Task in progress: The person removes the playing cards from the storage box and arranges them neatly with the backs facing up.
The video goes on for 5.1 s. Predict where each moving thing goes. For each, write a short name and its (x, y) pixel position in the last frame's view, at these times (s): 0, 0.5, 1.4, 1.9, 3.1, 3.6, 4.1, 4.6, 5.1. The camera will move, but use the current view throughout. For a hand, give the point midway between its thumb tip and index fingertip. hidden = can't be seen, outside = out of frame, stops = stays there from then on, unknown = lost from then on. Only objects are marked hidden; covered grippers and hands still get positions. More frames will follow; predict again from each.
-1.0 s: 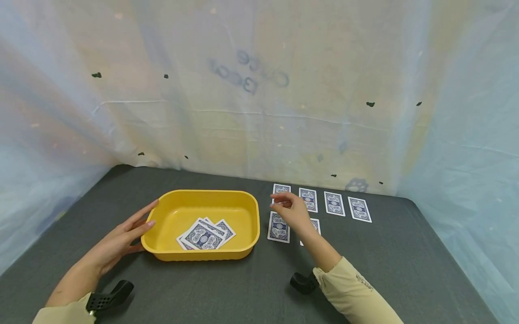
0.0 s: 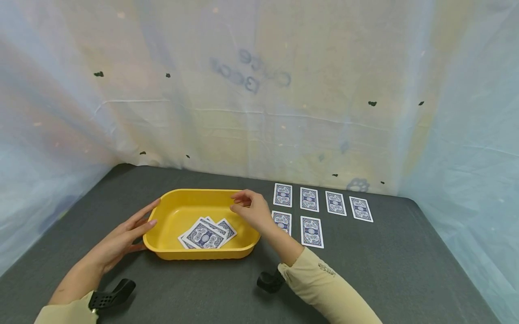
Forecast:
blue-backed playing card: (205, 237) (205, 237) (203, 234) (206, 232) (223, 223) (225, 220) (234, 217) (247, 214) (258, 214)
right hand: (227, 204) (204, 217) (200, 233) (205, 231) (223, 209) (227, 207) (236, 208) (249, 206) (260, 207)

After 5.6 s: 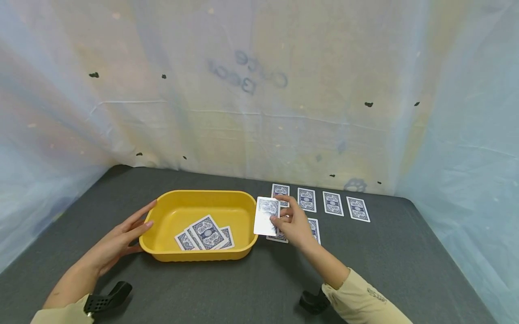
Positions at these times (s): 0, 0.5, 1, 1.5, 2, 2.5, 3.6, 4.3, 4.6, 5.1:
blue-backed playing card: (267, 216) (282, 217) (298, 220) (312, 223) (323, 225) (334, 230) (338, 235) stops
right hand: (269, 209) (284, 209) (301, 213) (316, 215) (327, 218) (336, 223) (340, 229) (339, 229) (334, 228) (316, 215)

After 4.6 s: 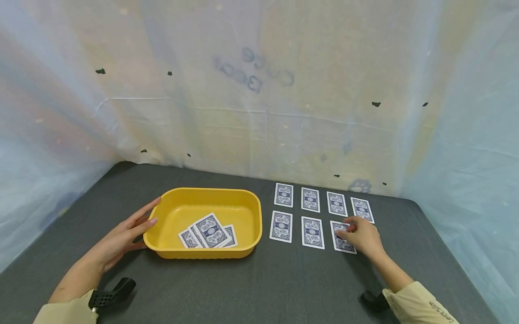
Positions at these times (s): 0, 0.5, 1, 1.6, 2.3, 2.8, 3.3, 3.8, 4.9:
right hand: (338, 229) (319, 216) (299, 208) (280, 202) (254, 198) (234, 202) (217, 208) (207, 217) (206, 232)

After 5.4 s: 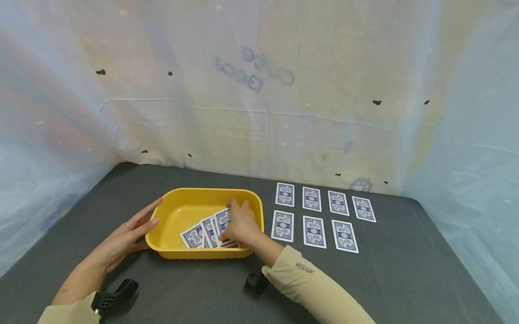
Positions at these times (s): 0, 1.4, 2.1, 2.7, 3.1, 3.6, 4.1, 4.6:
blue-backed playing card: (226, 223) (239, 209) (252, 208) (262, 211) (273, 210) (285, 212) (297, 216) (309, 220)
right hand: (219, 224) (235, 201) (249, 201) (260, 205) (272, 205) (284, 206) (296, 210) (307, 214)

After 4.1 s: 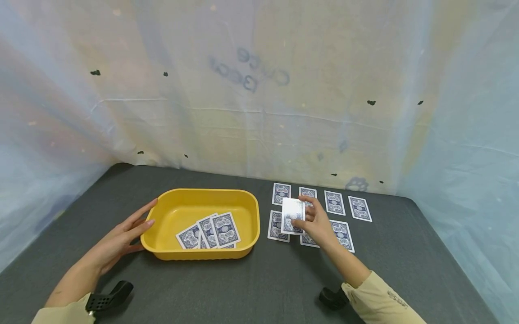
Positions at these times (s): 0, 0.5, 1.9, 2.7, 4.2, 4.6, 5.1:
blue-backed playing card: (293, 216) (305, 220) (335, 229) (350, 233) (369, 240) stops
right hand: (292, 210) (304, 214) (334, 223) (352, 225) (371, 232) stops

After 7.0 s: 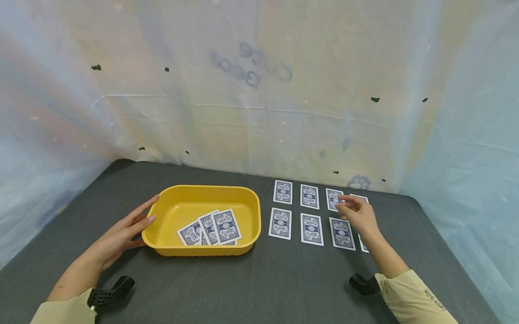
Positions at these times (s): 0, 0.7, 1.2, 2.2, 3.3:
right hand: (335, 202) (316, 204) (305, 208) (276, 205) (239, 197)

